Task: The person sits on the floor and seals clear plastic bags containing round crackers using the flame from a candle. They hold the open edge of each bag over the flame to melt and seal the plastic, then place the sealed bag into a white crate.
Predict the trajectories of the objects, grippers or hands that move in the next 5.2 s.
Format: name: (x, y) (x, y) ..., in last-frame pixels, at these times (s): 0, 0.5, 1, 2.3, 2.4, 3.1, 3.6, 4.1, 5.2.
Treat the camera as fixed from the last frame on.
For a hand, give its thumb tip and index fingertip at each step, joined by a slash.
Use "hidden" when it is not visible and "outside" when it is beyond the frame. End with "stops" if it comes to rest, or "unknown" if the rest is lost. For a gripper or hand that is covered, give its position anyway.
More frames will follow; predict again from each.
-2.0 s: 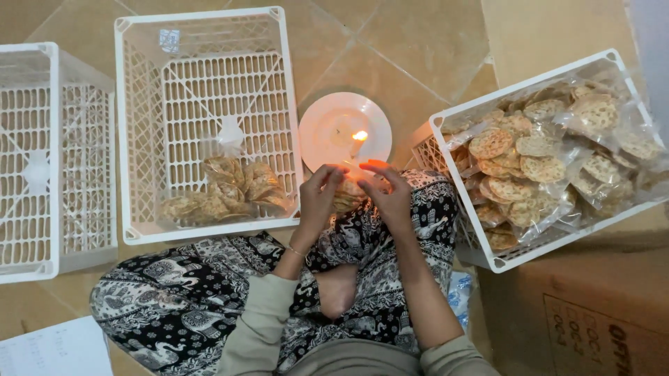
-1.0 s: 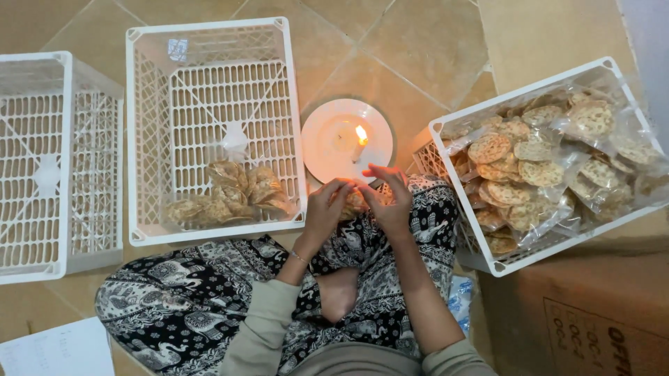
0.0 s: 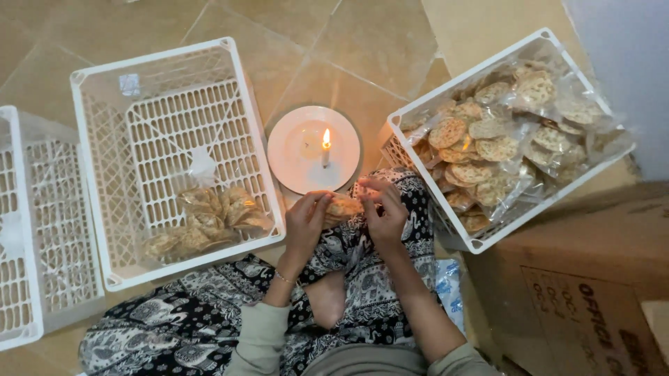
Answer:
clear bag of round crackers: (343, 208) (496, 179) outside (631, 73) outside (537, 126) stops
clear bag of round crackers: (245, 209) (245, 209) (245, 209) (245, 209) (245, 209) (245, 209) (245, 209) (286, 201) (273, 193)
left hand: (329, 197)/(334, 198) (458, 167)/(465, 146) (464, 186)/(457, 202) (450, 167)/(450, 182) (467, 162)/(464, 175) (457, 174)/(456, 180) (402, 204)/(410, 205) (274, 205)/(281, 200) (248, 200)/(250, 185)
right hand: (361, 193)/(358, 196) (442, 187)/(454, 178) (560, 158)/(577, 150) (598, 112)/(591, 117) (613, 125)/(608, 128) (590, 149)/(588, 158) (452, 200)/(433, 209) (308, 229)/(303, 223) (282, 201)/(286, 201)

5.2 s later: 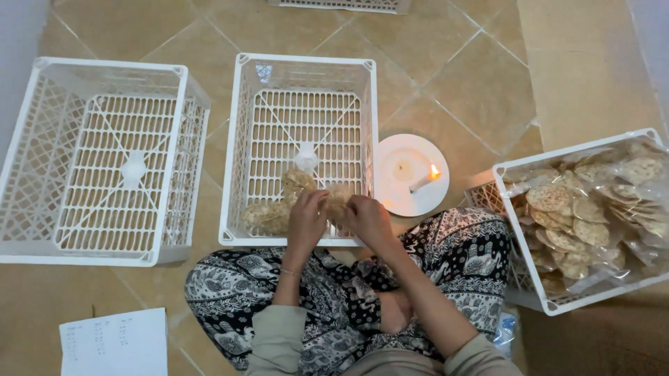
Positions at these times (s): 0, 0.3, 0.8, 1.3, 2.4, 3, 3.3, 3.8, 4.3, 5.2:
clear bag of round crackers: (337, 204) (335, 214) (334, 226) (397, 241) (456, 258) (431, 252) (425, 245) (444, 236) (431, 234) (419, 246)
left hand: (327, 206)/(330, 194) (338, 220)/(345, 191) (325, 209)/(328, 208) (366, 209)/(372, 204) (424, 236)/(422, 228) (397, 222)/(406, 224) (397, 221)/(401, 220) (401, 201)/(405, 197) (422, 220)/(397, 205) (399, 222)/(387, 224)
right hand: (348, 212)/(349, 213) (345, 211)/(347, 212) (340, 232)/(335, 200) (406, 223)/(413, 225) (462, 223)/(454, 223) (429, 238)/(427, 227) (445, 223)/(436, 218) (438, 209)/(435, 207) (433, 211)/(432, 217) (413, 243)/(424, 207)

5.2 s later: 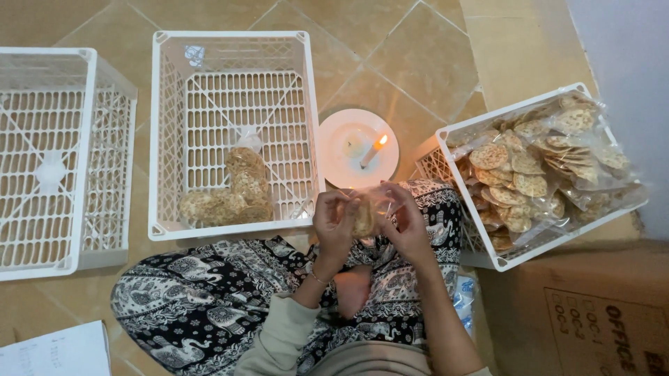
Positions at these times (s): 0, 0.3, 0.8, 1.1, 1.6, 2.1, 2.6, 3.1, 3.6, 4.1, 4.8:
clear bag of round crackers: (363, 214) (366, 211) (373, 207) (378, 210) (376, 216) (372, 221) (373, 218) (370, 221) (366, 220) (365, 231) (361, 214)
left hand: (357, 200)/(346, 202) (359, 200)/(346, 196) (367, 203)/(362, 188) (371, 202)/(373, 190) (367, 201)/(369, 200) (372, 203)/(367, 192) (368, 202)/(368, 201) (353, 197)/(356, 199) (349, 196)/(355, 200) (352, 198)/(357, 200) (337, 190)/(343, 188)
right hand: (371, 221)/(383, 185) (352, 236)/(366, 200) (373, 217)/(385, 197) (377, 211)/(392, 192) (389, 202)/(386, 208) (383, 208)/(388, 201) (399, 202)/(398, 195) (411, 204)/(418, 187) (395, 216)/(400, 200) (392, 230)/(392, 228) (375, 218)/(385, 199)

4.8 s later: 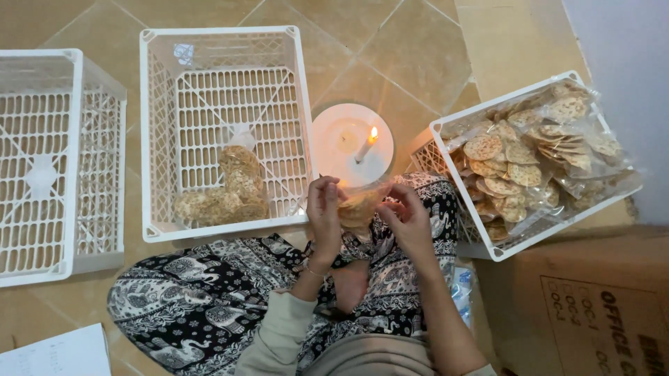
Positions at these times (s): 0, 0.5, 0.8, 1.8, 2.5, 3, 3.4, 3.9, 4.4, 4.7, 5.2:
clear bag of round crackers: (356, 207) (359, 202) (360, 204) (373, 208) (367, 214) (366, 217) (364, 214) (365, 215) (358, 212) stops
left hand: (332, 183)/(338, 182) (334, 181)/(345, 181) (347, 188)/(351, 179) (369, 207)/(362, 192) (357, 199)/(349, 203) (355, 196)/(351, 194) (355, 198)/(350, 195) (356, 200)/(351, 200) (342, 191)/(340, 195) stops
right hand: (371, 210)/(380, 191) (389, 191)/(379, 195) (388, 191)/(379, 193) (400, 191)/(392, 194) (379, 202)/(374, 198) (391, 194)/(380, 197) (398, 193)/(391, 198) (401, 193)/(404, 178) (399, 197)/(392, 197) (387, 205)/(396, 182) (395, 198)/(387, 194)

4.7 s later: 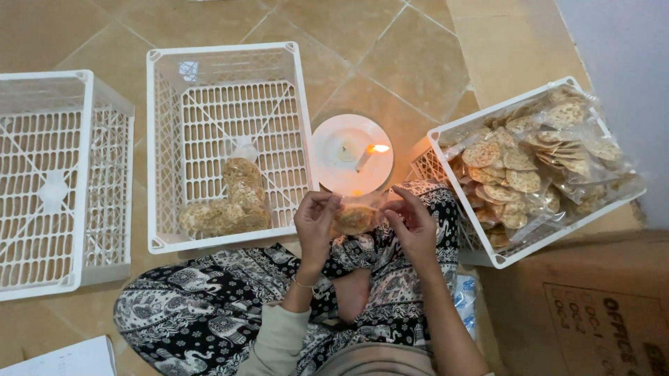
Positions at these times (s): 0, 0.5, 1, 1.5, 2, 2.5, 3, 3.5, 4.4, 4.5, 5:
left hand: (338, 196)/(336, 200) (341, 198)/(338, 201) (337, 196)/(333, 197) (335, 195)/(334, 190) (339, 205)/(342, 194) (338, 205)/(342, 194) (340, 199)/(340, 201) (338, 194)/(342, 192) (356, 205)/(354, 205) (357, 207)/(357, 207) (365, 211)/(362, 214)
right hand: (386, 213)/(394, 189) (394, 206)/(387, 201) (373, 211)/(376, 194) (376, 201)/(376, 187) (373, 206)/(375, 187) (375, 204)/(373, 195) (373, 203)/(372, 199) (380, 197)/(371, 192) (369, 204)/(364, 195) (368, 206)/(362, 197) (371, 215)/(363, 206)

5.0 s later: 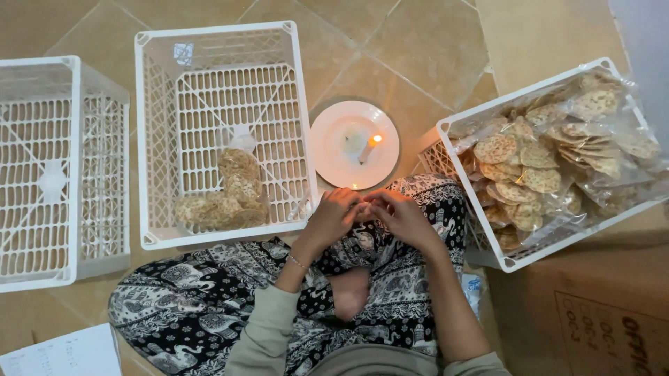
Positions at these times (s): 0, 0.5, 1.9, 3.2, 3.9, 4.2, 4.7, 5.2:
clear bag of round crackers: (365, 212) (366, 211) (365, 205) (359, 202) (359, 199) (361, 198) (361, 195) (359, 192)
left hand: (365, 207)/(362, 210) (360, 205)/(355, 211) (361, 205)/(358, 204) (339, 172)/(339, 178) (331, 164)/(335, 174) (332, 163)/(337, 171) (341, 167)/(339, 168) (336, 163)/(334, 165)
right hand: (371, 212)/(363, 202) (372, 206)/(366, 205) (370, 199)/(371, 200) (387, 174)/(383, 175) (386, 172)/(378, 177) (388, 166)/(380, 174) (389, 168)/(380, 171) (384, 162)/(379, 165)

